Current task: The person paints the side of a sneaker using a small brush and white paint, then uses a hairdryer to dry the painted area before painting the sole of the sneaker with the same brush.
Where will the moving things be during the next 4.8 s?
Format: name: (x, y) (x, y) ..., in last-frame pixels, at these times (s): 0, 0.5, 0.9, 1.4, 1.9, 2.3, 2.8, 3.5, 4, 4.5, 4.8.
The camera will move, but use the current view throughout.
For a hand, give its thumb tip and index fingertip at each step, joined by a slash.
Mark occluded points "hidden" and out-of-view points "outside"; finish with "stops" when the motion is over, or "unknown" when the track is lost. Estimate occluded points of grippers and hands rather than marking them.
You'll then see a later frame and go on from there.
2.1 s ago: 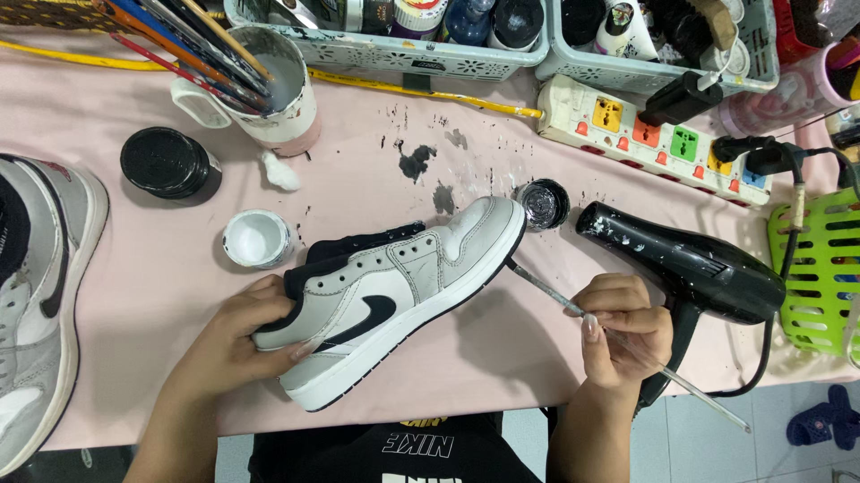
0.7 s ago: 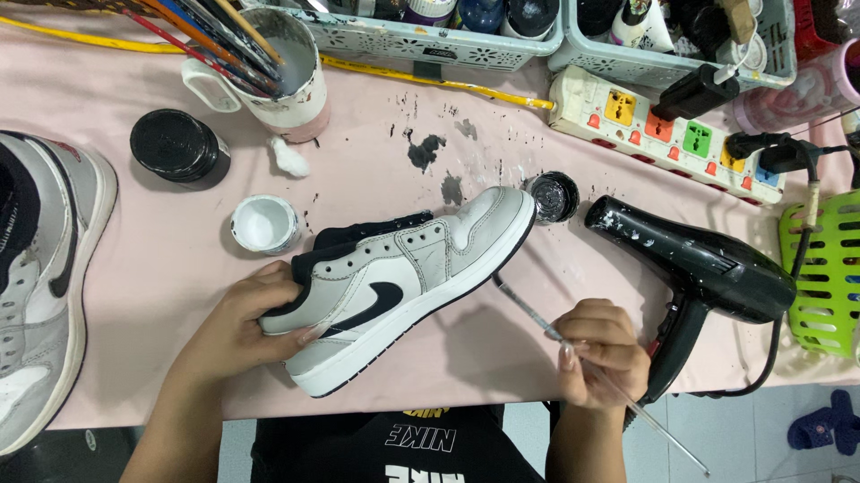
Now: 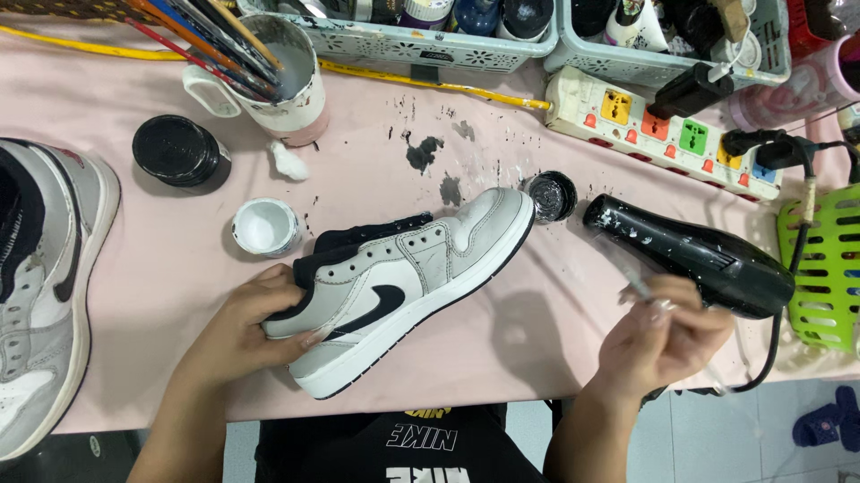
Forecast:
grey and white low-top sneaker: (407, 288) (407, 288) (405, 281) (393, 290) (401, 299) (378, 257) (382, 252) (384, 255) (384, 242) (390, 217) (392, 211)
thin clear-handled paintbrush: (654, 306) (681, 281) (666, 279) (666, 272) (679, 284) (682, 294) (557, 381) (553, 354) (587, 300) (571, 282) (564, 287)
left hand: (318, 342)/(304, 323) (321, 340)/(308, 323) (321, 329)/(317, 299) (310, 306)/(308, 307) (352, 339)/(338, 329) (351, 318)/(356, 281) (364, 327)/(352, 290) (371, 344)/(358, 301) (372, 338)/(363, 298) (376, 326)/(359, 291) (376, 325)/(356, 277)
right hand: (659, 301)/(675, 311) (666, 263)/(670, 273) (646, 260)/(650, 274) (656, 265)/(658, 279) (670, 267)/(675, 274) (675, 279)/(679, 285) (556, 375)/(553, 368) (545, 342)/(551, 352) (572, 283)/(577, 296) (542, 265)/(553, 273) (530, 269)/(541, 277)

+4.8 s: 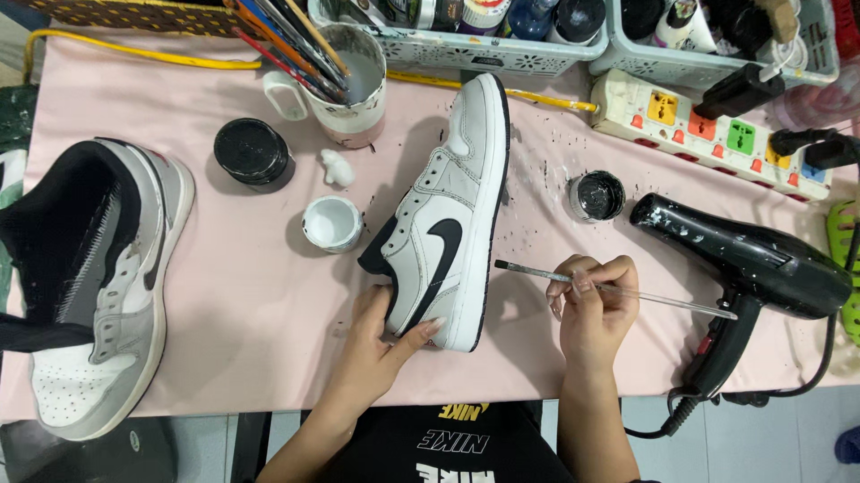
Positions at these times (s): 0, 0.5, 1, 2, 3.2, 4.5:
grey and white low-top sneaker: (447, 217) (448, 216) (449, 219) (449, 245) (428, 235) (436, 240)
thin clear-handled paintbrush: (614, 288) (619, 288) (721, 260) (667, 236) (618, 372) (618, 376)
left hand: (433, 323)/(412, 279) (434, 323)/(414, 283) (437, 327)/(414, 296) (438, 334)/(427, 299) (423, 308)/(419, 281) (435, 316)/(428, 294)
right hand: (579, 272)/(591, 279) (587, 268)/(596, 277) (670, 229)/(682, 237) (651, 231)/(658, 235) (610, 346)/(608, 358) (600, 344)/(601, 357)

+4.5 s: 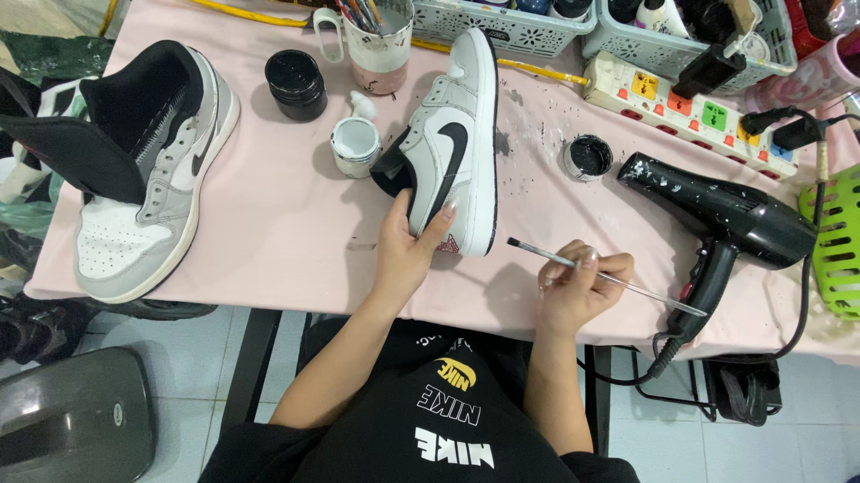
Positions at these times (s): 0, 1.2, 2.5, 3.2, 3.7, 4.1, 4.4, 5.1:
thin clear-handled paintbrush: (606, 276) (601, 296) (601, 292) (602, 285) (602, 287) (602, 281) stops
left hand: (448, 210)/(442, 200) (460, 213)/(450, 207) (465, 215)/(450, 210) stops

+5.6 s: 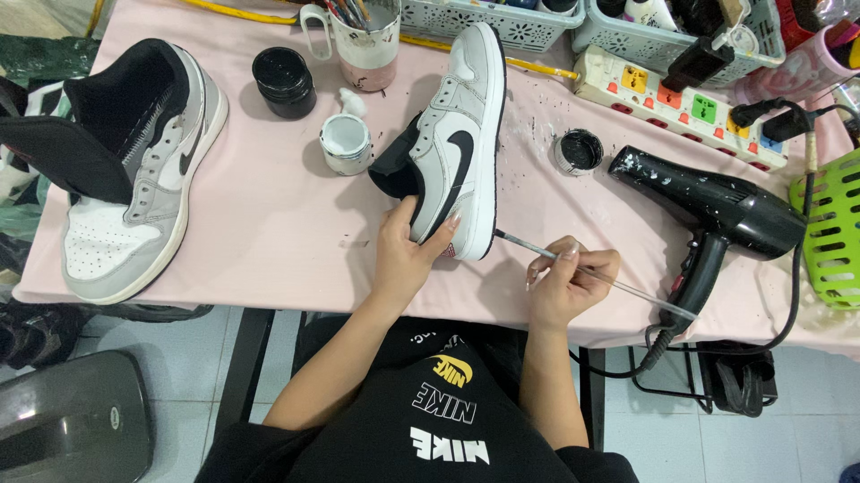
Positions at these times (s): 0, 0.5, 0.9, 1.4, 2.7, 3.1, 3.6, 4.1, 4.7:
grey and white low-top sneaker: (457, 142) (456, 143) (456, 142) (455, 142) (468, 156) (470, 157) (482, 143) (481, 146) (465, 161)
thin clear-handled paintbrush: (595, 274) (597, 283) (601, 281) (598, 286) (783, 372) (832, 363) (754, 261) (716, 238) (716, 238)
black hairdryer: (715, 205) (715, 205) (715, 205) (715, 205) (715, 205) (715, 205) (715, 205) (727, 195) (740, 205)
left hand: (458, 220)/(441, 217) (458, 220)/(440, 215) (457, 219)/(437, 212) (457, 218)/(439, 213) (459, 201)/(451, 186) (470, 202)/(462, 174) (472, 219)/(469, 195) (465, 230)/(463, 218) (456, 206)/(455, 174)
right hand: (574, 245)/(579, 259) (575, 250)/(580, 264) (576, 248)/(580, 261) (570, 253)/(575, 266) (620, 257)/(618, 269) (647, 254)/(643, 250) (609, 227)/(598, 197) (698, 242)/(773, 242) (720, 284)/(760, 262)

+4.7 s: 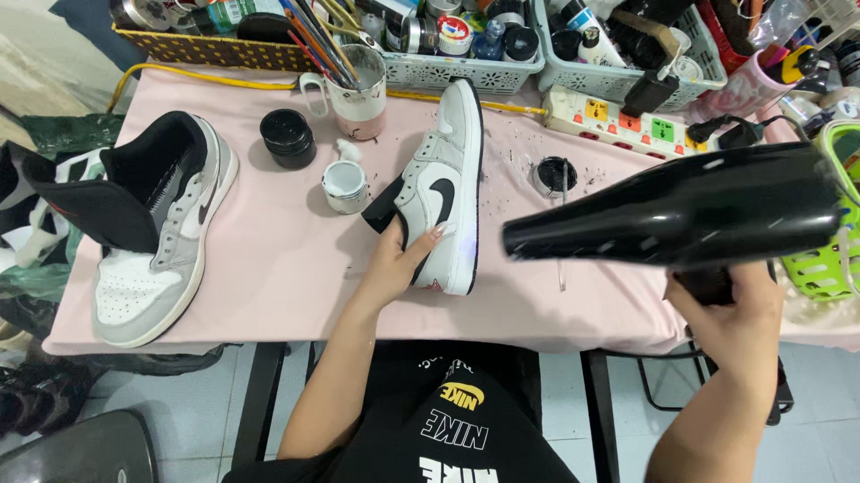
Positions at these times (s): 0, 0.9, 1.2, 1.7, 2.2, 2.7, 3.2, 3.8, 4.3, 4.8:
black hairdryer: (692, 212) (632, 288) (635, 293) (633, 270) (635, 236) (630, 242) (629, 175) (624, 178) (626, 213) (833, 117)
left hand: (436, 232)/(433, 205) (435, 233)/(429, 208) (435, 234)/(424, 205) (440, 241)/(421, 208) (440, 239)/(422, 208) (430, 234)/(423, 207) (431, 232)/(425, 207) (431, 232)/(428, 210) (428, 231)/(422, 205) (437, 214)/(411, 215)
right hand: (675, 279)/(703, 255) (675, 281)/(692, 266) (670, 269)/(695, 253) (657, 259)/(689, 237) (638, 268)/(669, 241) (638, 273)/(669, 242) (642, 230)/(661, 219) (640, 227)/(655, 211) (623, 253)/(648, 238) (755, 197)/(778, 196)

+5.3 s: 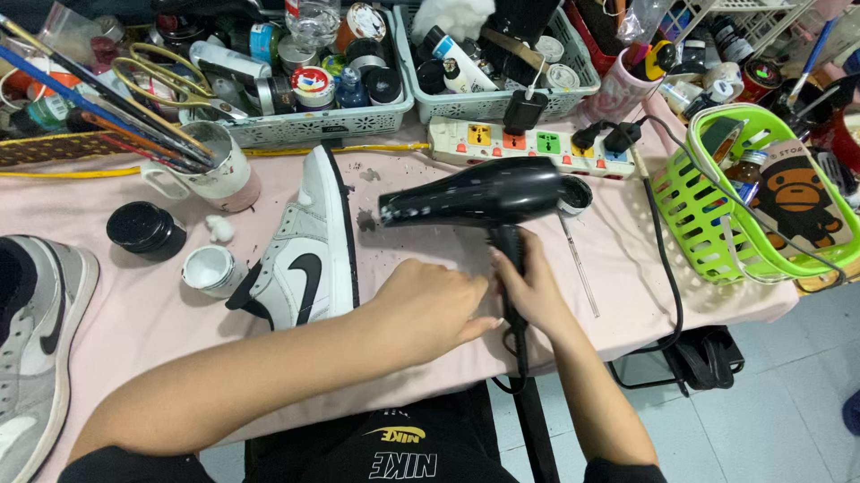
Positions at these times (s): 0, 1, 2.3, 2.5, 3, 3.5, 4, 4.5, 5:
grey and white low-top sneaker: (306, 248) (306, 248) (306, 248) (306, 248) (306, 248) (306, 248) (306, 248) (306, 248) (301, 271)
thin clear-handled paintbrush: (578, 263) (578, 263) (578, 263) (578, 263) (578, 263) (568, 226) (165, 246) (181, 295) (205, 299)
black hairdryer: (484, 196) (396, 197) (396, 197) (396, 197) (436, 205) (445, 199) (445, 199) (445, 199) (456, 197)
small open jar of black paint: (574, 196) (509, 170) (179, 271) (184, 277) stops
small open jar of white paint: (211, 270) hidden (109, 312) stops
left hand: (494, 327)/(461, 303) (255, 172)/(241, 144) (155, 339)/(31, 291) (145, 327)/(22, 263) (477, 277)/(468, 249) (488, 262)/(479, 242) (191, 269)/(230, 278) (182, 322)/(158, 309) (249, 332)/(261, 347)
right hand: (497, 256)/(509, 234) (487, 194)/(550, 126) (180, 295)/(91, 223) (222, 238)/(172, 174) (564, 257)/(585, 243) (566, 233)/(569, 228) (296, 312)/(278, 277) (421, 241)/(429, 221) (472, 266)/(487, 261)

